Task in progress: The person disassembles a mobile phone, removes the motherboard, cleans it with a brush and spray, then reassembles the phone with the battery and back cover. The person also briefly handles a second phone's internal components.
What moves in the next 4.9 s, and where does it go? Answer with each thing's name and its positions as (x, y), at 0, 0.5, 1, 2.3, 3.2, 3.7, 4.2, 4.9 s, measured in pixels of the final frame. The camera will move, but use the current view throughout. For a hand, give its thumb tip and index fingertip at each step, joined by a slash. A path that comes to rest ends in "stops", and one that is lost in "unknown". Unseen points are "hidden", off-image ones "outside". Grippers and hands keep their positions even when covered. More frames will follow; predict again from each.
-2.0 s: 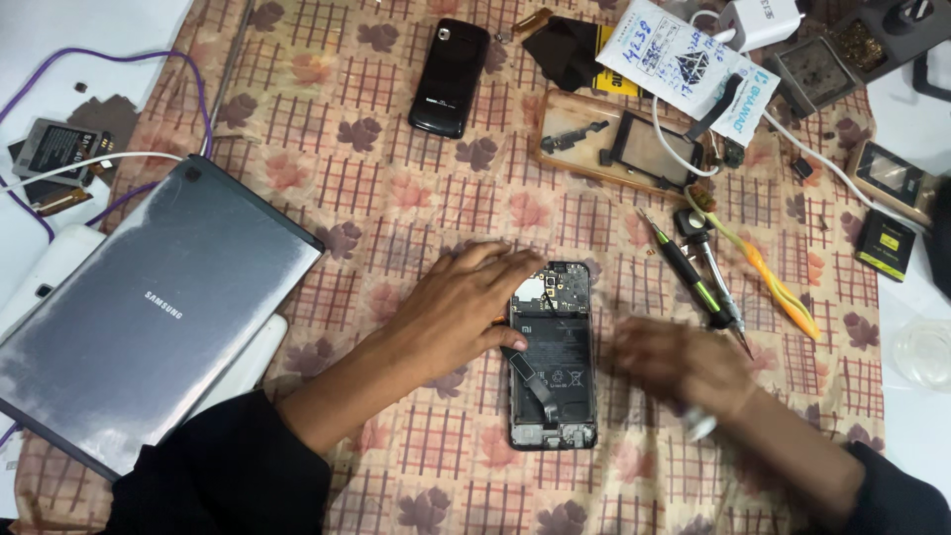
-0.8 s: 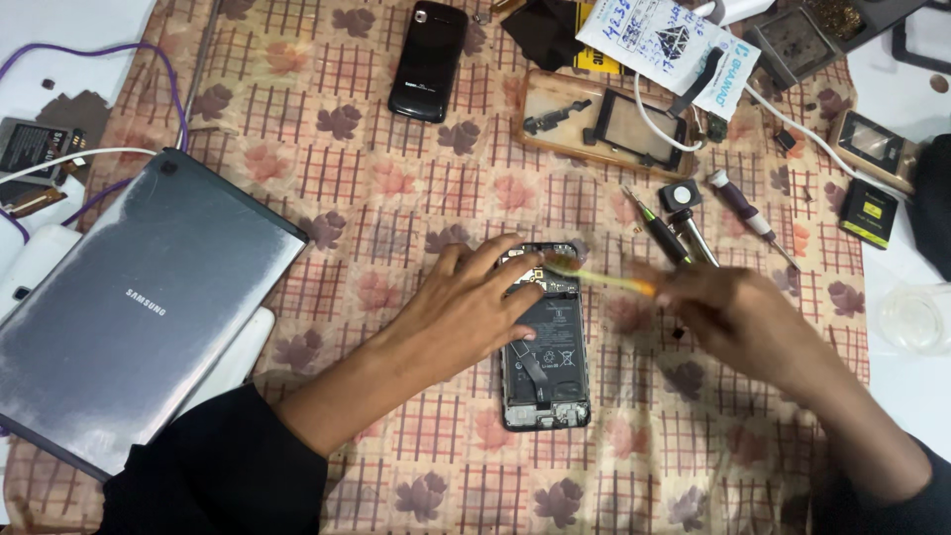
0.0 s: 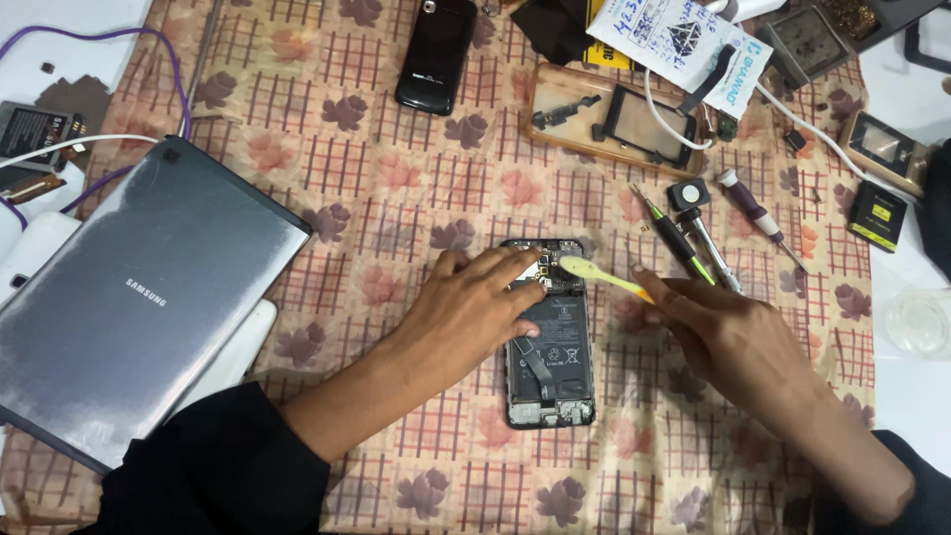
yellow and orange toothbrush: (632, 288) (617, 295) (622, 296) (590, 275) (583, 271) (601, 268) (609, 271) (614, 306)
left hand: (529, 335)/(532, 295) (530, 333)/(533, 298) (528, 331)/(530, 297) (533, 339)/(504, 244) (528, 336)/(497, 204) (531, 335)/(522, 214) (528, 333)/(518, 220) (529, 328)/(513, 233)
right hand: (670, 312)/(637, 272) (647, 331)/(627, 287) (654, 337)/(624, 287) (660, 311)/(607, 260) (636, 315)/(585, 254) (660, 302)/(609, 261) (645, 329)/(619, 272) (663, 327)/(613, 288)

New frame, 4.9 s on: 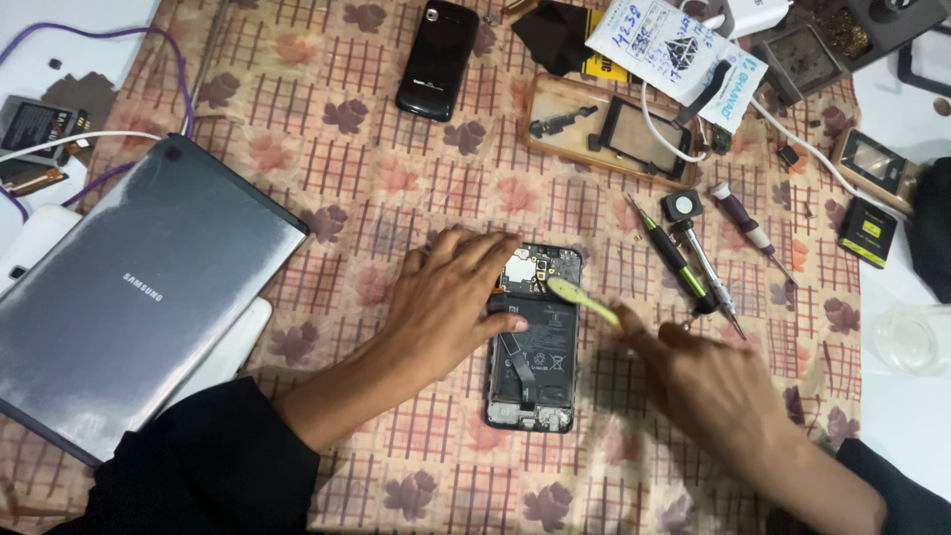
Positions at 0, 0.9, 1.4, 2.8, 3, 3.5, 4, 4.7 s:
yellow and orange toothbrush: (606, 312) (606, 284) (566, 306) (682, 231) stops
phone motherboard: (539, 272) (539, 272) (539, 272) (519, 272) (526, 269) (516, 233) (522, 241) (519, 233)
clear spray bottle: (914, 337) (914, 337) (914, 337) (914, 337) (914, 337) (914, 337) outside outside
left hand: (522, 332)/(508, 237) (524, 331)/(511, 237) (521, 334)/(508, 223) (520, 330)/(503, 223) (541, 301)/(523, 239) (504, 254)/(514, 256) (512, 259)/(520, 265) (501, 251)/(518, 257)
right hand: (655, 334)/(607, 295) (672, 319)/(621, 263) (628, 320)/(588, 272) (545, 261)/(548, 247) (556, 255)/(560, 248) (949, 236)/outside (930, 271)/outside outside

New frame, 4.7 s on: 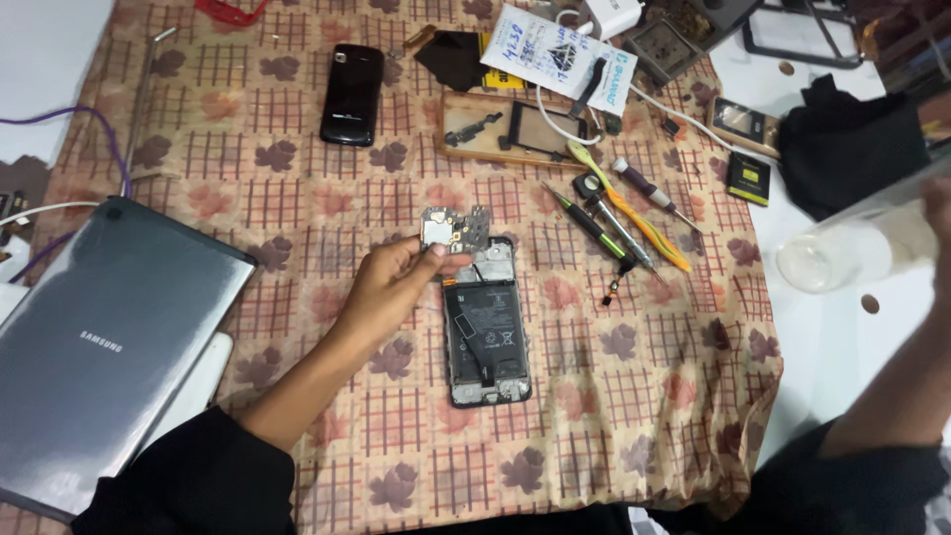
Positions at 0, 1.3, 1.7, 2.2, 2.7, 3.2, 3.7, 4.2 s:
phone motherboard: (455, 230) (465, 228) (466, 229) (464, 222) (459, 216) (490, 232) (471, 268) hidden
clear spray bottle: (869, 241) (547, 249) (632, 232) (613, 261) (621, 271) (580, 279) (520, 312) (514, 319)
left hand: (442, 250)/(459, 255) (440, 240)/(471, 250) (442, 241)/(468, 253) (435, 237)/(464, 252) (429, 233)/(450, 259) (464, 255)/(474, 277) (450, 282)/(501, 282) (439, 283)/(498, 289)
right hand: (812, 197)/(868, 149) (534, 254)/(515, 216) (652, 164)/(719, 107) (586, 212)/(596, 160) (569, 214)/(568, 177) (595, 205)/(637, 153) (561, 282)/(590, 219) (527, 358)/(581, 179)

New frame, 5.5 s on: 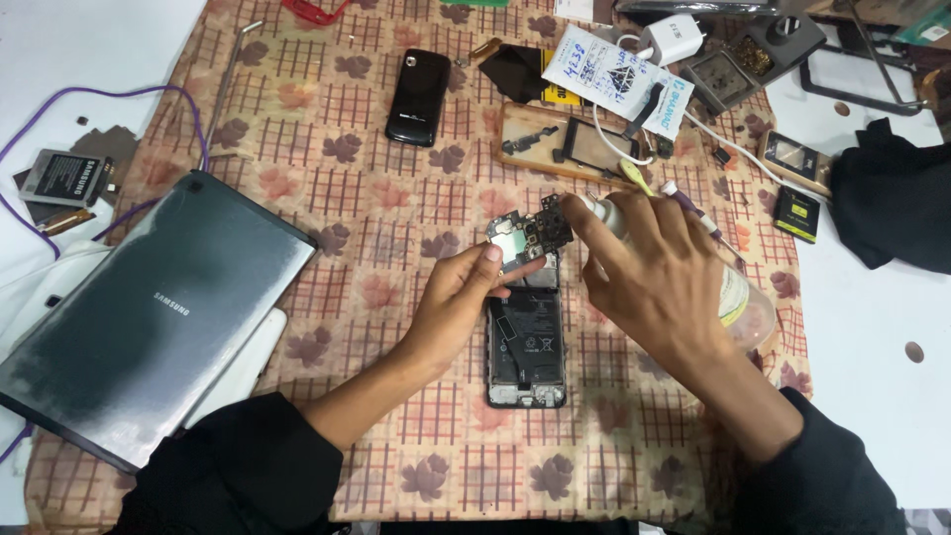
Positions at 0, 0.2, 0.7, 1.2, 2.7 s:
phone motherboard: (530, 233) (531, 232) (540, 240) (612, 378) (590, 392)
clear spray bottle: (698, 282) (704, 282) (645, 243) (635, 260) (628, 281)
left hand: (493, 248)/(529, 249) (493, 248)/(529, 252) (510, 269)/(525, 251) (586, 372)/(597, 366) (564, 382)/(593, 377)
right hand: (606, 240)/(575, 200) (614, 240)/(585, 200) (606, 233)/(655, 178) (685, 211)/(743, 157) (694, 227)/(728, 123)

